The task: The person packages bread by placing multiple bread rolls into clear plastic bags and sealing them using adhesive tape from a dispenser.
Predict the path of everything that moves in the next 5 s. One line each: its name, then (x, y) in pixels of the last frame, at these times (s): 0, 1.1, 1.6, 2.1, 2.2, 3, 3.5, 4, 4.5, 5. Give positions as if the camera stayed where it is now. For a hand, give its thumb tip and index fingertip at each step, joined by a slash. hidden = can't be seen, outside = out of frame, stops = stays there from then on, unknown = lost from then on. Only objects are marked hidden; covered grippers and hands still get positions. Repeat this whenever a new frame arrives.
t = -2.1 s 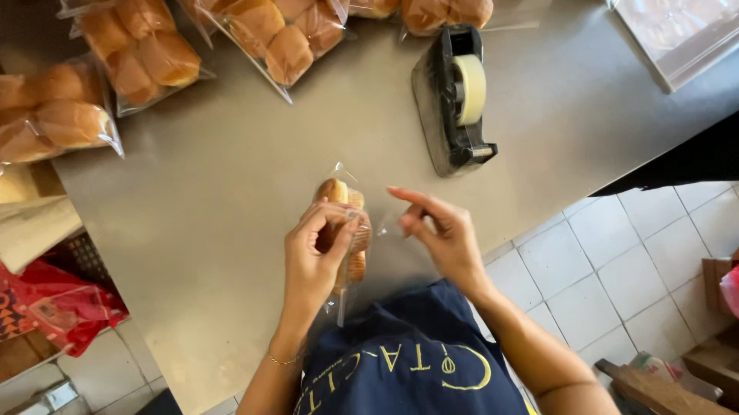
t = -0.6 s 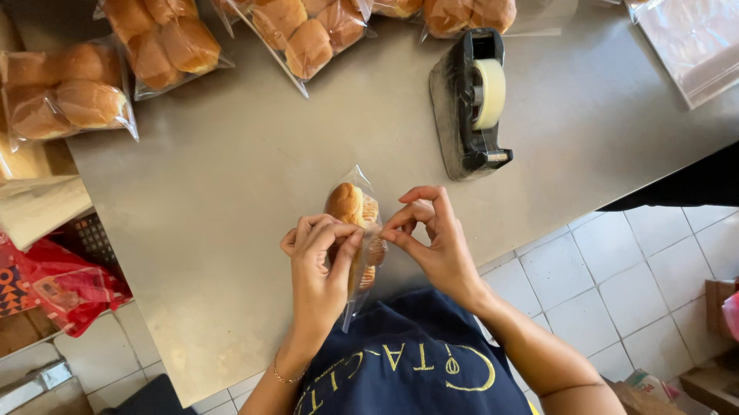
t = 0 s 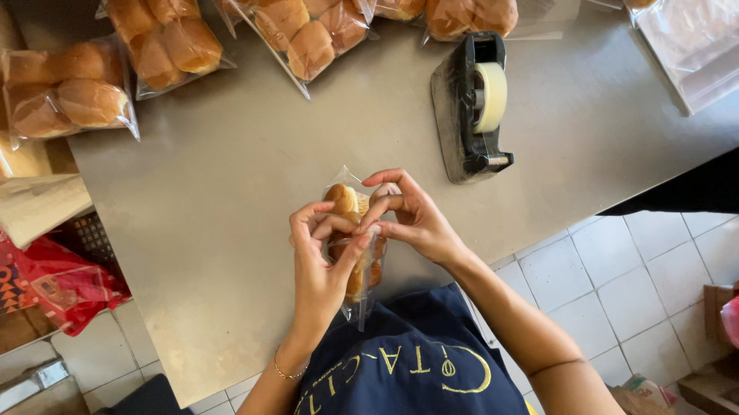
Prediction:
clear bag of four bread rolls: (352, 240) (352, 235) (348, 236) (341, 241) (350, 243) (369, 238) (374, 233) stops
left hand: (372, 243)/(333, 215) (383, 238)/(321, 188) (358, 182)/(363, 186) (269, 270)/(276, 276) (278, 270)/(280, 264) (365, 237)/(370, 249) (372, 222)/(382, 234) (378, 227)/(396, 241) (377, 247)/(362, 222) (384, 241)/(381, 245)
right hand: (367, 241)/(366, 189) (378, 224)/(374, 212) (436, 189)/(421, 187) (410, 269)/(406, 245) (415, 257)/(418, 248) (495, 163)/(493, 160) (491, 203)/(487, 204) (391, 231)/(392, 213) (399, 234)/(402, 232) (395, 243)/(396, 223)

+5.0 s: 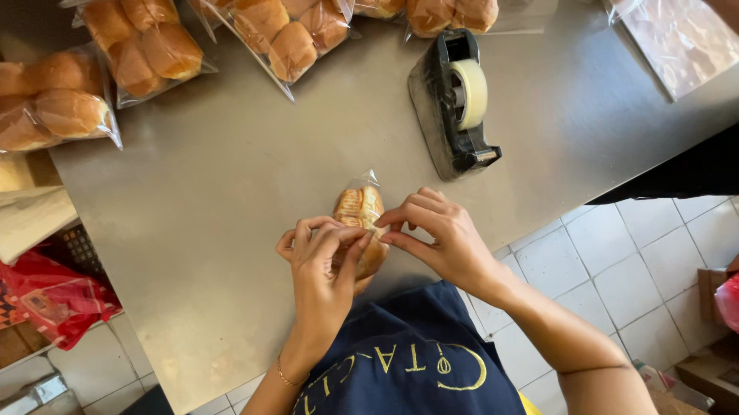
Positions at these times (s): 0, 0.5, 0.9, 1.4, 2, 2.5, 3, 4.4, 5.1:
clear bag of four bread rolls: (360, 231) (357, 236) (355, 237) (353, 234) (355, 235) (263, 222) (173, 144) (149, 146) (149, 146)
clear bag of four bread rolls: (451, 14) (451, 14) (451, 14) (451, 14) (451, 14) (451, 14) outside (350, 255) (333, 239)
left hand: (371, 240)/(368, 244) (370, 247)/(372, 251) (381, 244)/(329, 210) (385, 243)/(320, 188) (377, 206)/(362, 181) (202, 192)/(162, 180) (219, 194)/(183, 150) (308, 271)/(305, 205) (258, 263)/(284, 250)
right hand: (383, 241)/(383, 221) (374, 244)/(384, 201) (369, 239)/(370, 196) (374, 229)/(370, 216) (444, 182)/(411, 184) (489, 144)/(488, 109) outside/(544, 2) (431, 165)/(462, 146) (396, 193)/(382, 199)

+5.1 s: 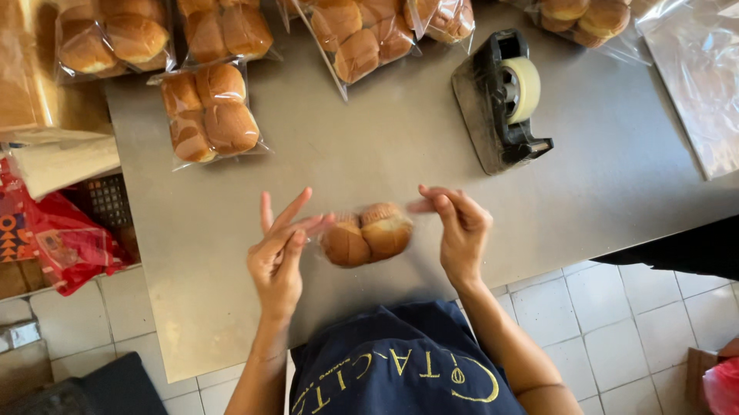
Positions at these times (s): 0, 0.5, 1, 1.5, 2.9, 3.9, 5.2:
clear bag of four bread rolls: (366, 234) (335, 185) (356, 253) (310, 136) (317, 141) (316, 138) (320, 143)
left hand: (303, 240)/(327, 233) (263, 179)/(286, 192) (268, 176)/(289, 189) (292, 203)/(291, 207) (310, 225)/(301, 224) (350, 243)/(335, 214) (308, 234)/(313, 224)
right hand: (440, 201)/(424, 205) (416, 128)/(398, 141) (397, 130)/(386, 141) (368, 155)/(364, 166) (379, 197)/(395, 193) (370, 233)/(362, 204) (378, 206)/(375, 205)

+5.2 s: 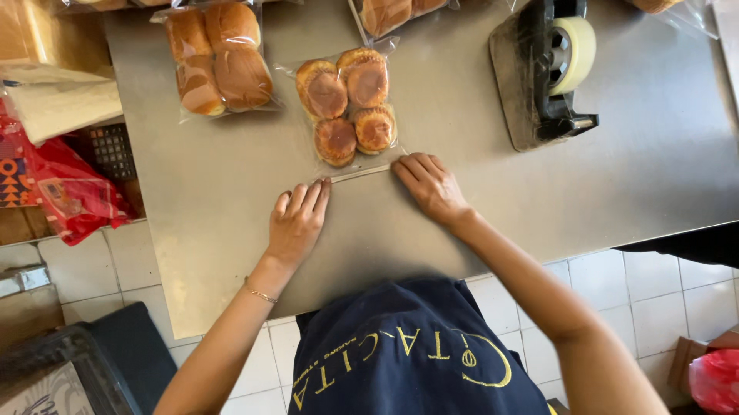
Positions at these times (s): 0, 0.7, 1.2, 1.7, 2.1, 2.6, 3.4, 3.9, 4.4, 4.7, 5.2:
clear bag of four bread rolls: (346, 104) (347, 100) (350, 101) (356, 102) (365, 162) (371, 168) (375, 180) (382, 195) (414, 185) (419, 182) (435, 188)
left hand: (323, 202)/(329, 192) (325, 172)/(317, 179) (317, 165)/(303, 164) (299, 117)/(297, 119) (309, 180)/(302, 191) (351, 182)/(345, 187) (377, 200)/(366, 201) (378, 213)/(370, 210) (408, 194)/(403, 198) (415, 190)/(410, 193) (441, 200)/(433, 204)
right hand: (400, 178)/(396, 177) (398, 157)/(408, 157) (413, 140)/(422, 130) (413, 99)/(418, 96) (420, 160)/(426, 158) (418, 171)/(421, 168) (399, 194)/(407, 193) (436, 187)/(444, 160) (583, 121)/(581, 116) (579, 150)/(577, 159) (468, 184)/(498, 149)

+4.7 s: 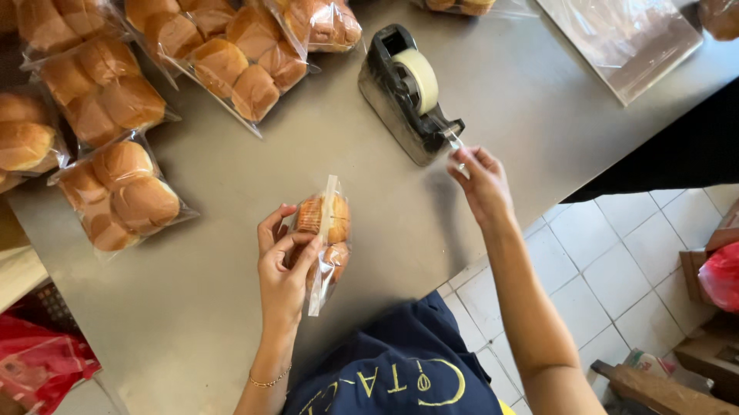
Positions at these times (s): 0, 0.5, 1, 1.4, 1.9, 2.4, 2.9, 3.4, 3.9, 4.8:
clear bag of four bread rolls: (323, 236) (338, 237) (336, 237) (333, 236) (331, 232) (330, 225) (326, 223) (328, 220) (331, 221) (320, 216)
left hand: (322, 246)/(320, 249) (347, 245)/(343, 251) (356, 249)/(351, 255) (347, 245)/(342, 253) (350, 241)/(342, 242) (330, 249)/(316, 256) (315, 257)/(306, 260) (307, 257)/(300, 263) (295, 252)/(283, 267) (295, 262)/(270, 276)
right hand: (462, 148)/(464, 155) (366, 221)/(380, 181) (335, 224)/(368, 172) (387, 258)/(369, 224) (354, 242)/(351, 219) (341, 249)/(348, 225) (321, 255)/(337, 244) (326, 249)/(336, 237) (394, 212)/(399, 238) (444, 127)/(447, 133)

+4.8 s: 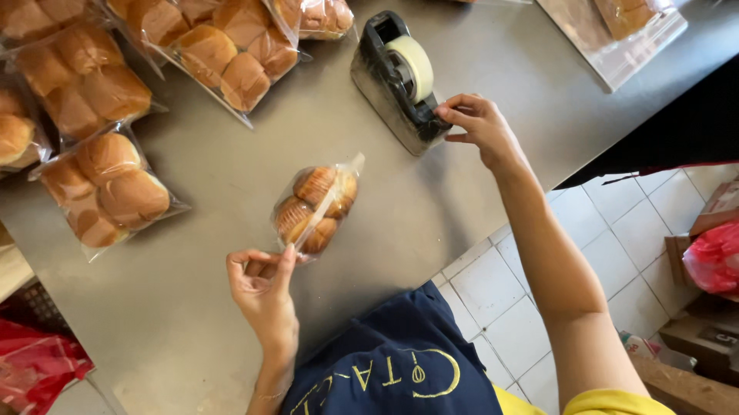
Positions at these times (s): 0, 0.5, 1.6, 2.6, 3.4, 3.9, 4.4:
clear bag of four bread rolls: (315, 209) (340, 192) (329, 193) (324, 239) (345, 240) (354, 233) (357, 235)
left hand: (290, 256)/(266, 270) (337, 239)/(303, 240) (314, 247)/(276, 252) (345, 251)/(299, 234) (347, 239)/(350, 252) (382, 230)/(375, 239) (359, 241)/(355, 250)
right hand: (440, 118)/(442, 124) (446, 179)/(442, 189) (378, 237)/(339, 234) (329, 249)/(340, 205) (452, 140)/(456, 146) (380, 235)/(389, 182) (375, 249)/(377, 242)

